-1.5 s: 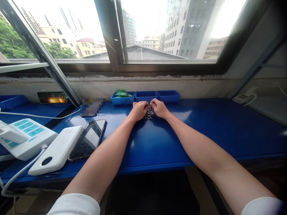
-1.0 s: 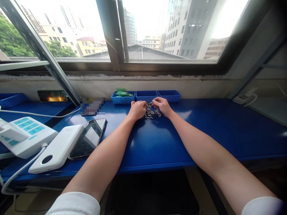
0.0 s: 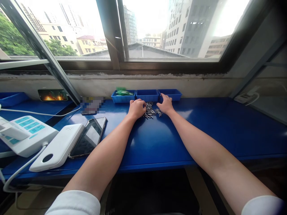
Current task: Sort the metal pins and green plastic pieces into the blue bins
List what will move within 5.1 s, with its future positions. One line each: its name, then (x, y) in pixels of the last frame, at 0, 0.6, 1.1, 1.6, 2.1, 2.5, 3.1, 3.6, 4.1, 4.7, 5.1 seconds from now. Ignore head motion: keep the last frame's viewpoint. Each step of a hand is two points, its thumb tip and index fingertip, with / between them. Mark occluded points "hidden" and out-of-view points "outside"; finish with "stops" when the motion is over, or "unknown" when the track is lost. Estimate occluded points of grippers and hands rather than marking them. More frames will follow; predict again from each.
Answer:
left hand: (144, 106)/(146, 107) (146, 107)/(146, 108) (147, 107)/(146, 107) (148, 104)/(149, 106) (146, 103)/(147, 105) (146, 102)/(146, 99) (146, 105)/(146, 104) (149, 108)/(149, 109) (149, 108)/(148, 110) (148, 106)/(150, 105) (148, 105)/(149, 107)
right hand: (158, 104)/(161, 94) (157, 107)/(155, 106) (160, 106)/(156, 105) (151, 103)/(152, 101) (152, 103)/(151, 102) (156, 101)/(157, 94) (158, 103)/(162, 95) (152, 108)/(153, 110) (152, 109)/(153, 111) (151, 105)/(149, 106) (150, 103)/(152, 105)

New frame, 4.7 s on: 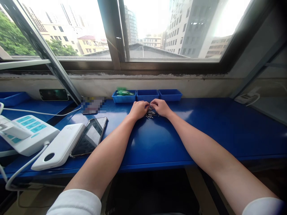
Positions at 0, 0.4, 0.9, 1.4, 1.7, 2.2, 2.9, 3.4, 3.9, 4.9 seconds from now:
right hand: (151, 105)/(150, 106) (151, 103)/(152, 105) (156, 104)/(160, 94) (156, 106)/(159, 95) (151, 107)/(153, 103) (152, 109)/(152, 110) (153, 103)/(153, 107) (151, 104)/(150, 102) (152, 104)/(150, 103) (160, 103)/(163, 95)

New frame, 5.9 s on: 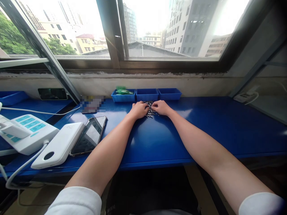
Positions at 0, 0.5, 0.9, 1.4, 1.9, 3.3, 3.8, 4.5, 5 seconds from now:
left hand: (149, 107)/(149, 107) (148, 107)/(149, 107) (148, 105)/(148, 102) (150, 104)/(151, 105) (149, 102)/(148, 100) (149, 108)/(149, 108) (149, 105)/(148, 102) (147, 102)/(147, 104) (145, 102)/(145, 100)
right hand: (152, 108)/(151, 109) (154, 108)/(154, 109) (152, 103)/(152, 105) (151, 99)/(153, 106) (154, 96)/(153, 100) (152, 107)/(152, 109) (152, 105)/(152, 107) (150, 101)/(150, 103) (157, 98)/(159, 92)

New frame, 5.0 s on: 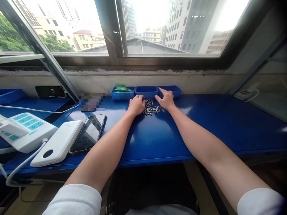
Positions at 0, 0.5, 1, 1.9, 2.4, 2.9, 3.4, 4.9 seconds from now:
left hand: (145, 100)/(145, 98) (145, 103)/(145, 101) (146, 104)/(146, 104) (147, 104)/(146, 105) (147, 104)/(146, 105) (149, 103)/(149, 101) (146, 98)/(147, 99) (145, 104)/(146, 103)
right hand: (156, 96)/(159, 89) (160, 100)/(165, 90) (149, 106)/(149, 106) (152, 106)/(152, 108) (153, 107)/(153, 109) (152, 104)/(151, 105) (149, 100)/(149, 98) (148, 104)/(147, 102)

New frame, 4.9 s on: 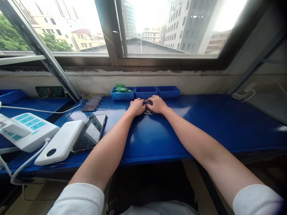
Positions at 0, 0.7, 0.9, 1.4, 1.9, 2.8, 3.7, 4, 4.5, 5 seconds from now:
left hand: (145, 104)/(146, 104) (146, 105)/(146, 107) (145, 105)/(146, 106) (146, 104)/(147, 104) (150, 102)/(150, 101) (147, 100)/(146, 97) (147, 105)/(146, 106) (147, 106)/(146, 107) stops
right hand: (147, 104)/(147, 102) (148, 105)/(147, 105) (148, 105)/(147, 106) (148, 103)/(148, 105) (148, 96)/(149, 98) (150, 98)/(147, 96) (156, 97)/(160, 90) (149, 106)/(148, 105) stops

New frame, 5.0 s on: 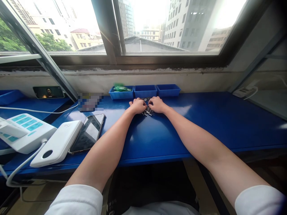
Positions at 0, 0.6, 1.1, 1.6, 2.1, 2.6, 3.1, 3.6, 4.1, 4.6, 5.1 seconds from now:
small metal pin: hidden (148, 100) (147, 99) (151, 93) hidden hidden hidden hidden hidden hidden hidden
left hand: (147, 107)/(146, 108) (147, 99)/(147, 102) (146, 99)/(146, 101) (138, 100)/(138, 100) (143, 100)/(141, 102) (142, 100)/(141, 102) (148, 107)/(144, 100) (148, 106)/(145, 101) (148, 106)/(145, 102) (149, 106)/(145, 100) (145, 100)/(146, 102)
right hand: (150, 105)/(148, 105) (149, 98)/(149, 103) (148, 99)/(148, 100) (153, 98)/(150, 94) (150, 94)/(148, 88) (150, 97)/(148, 89) (149, 102)/(147, 100) (151, 101)/(149, 103) (151, 105)/(151, 104) (149, 102)/(149, 103) (146, 97)/(147, 98)

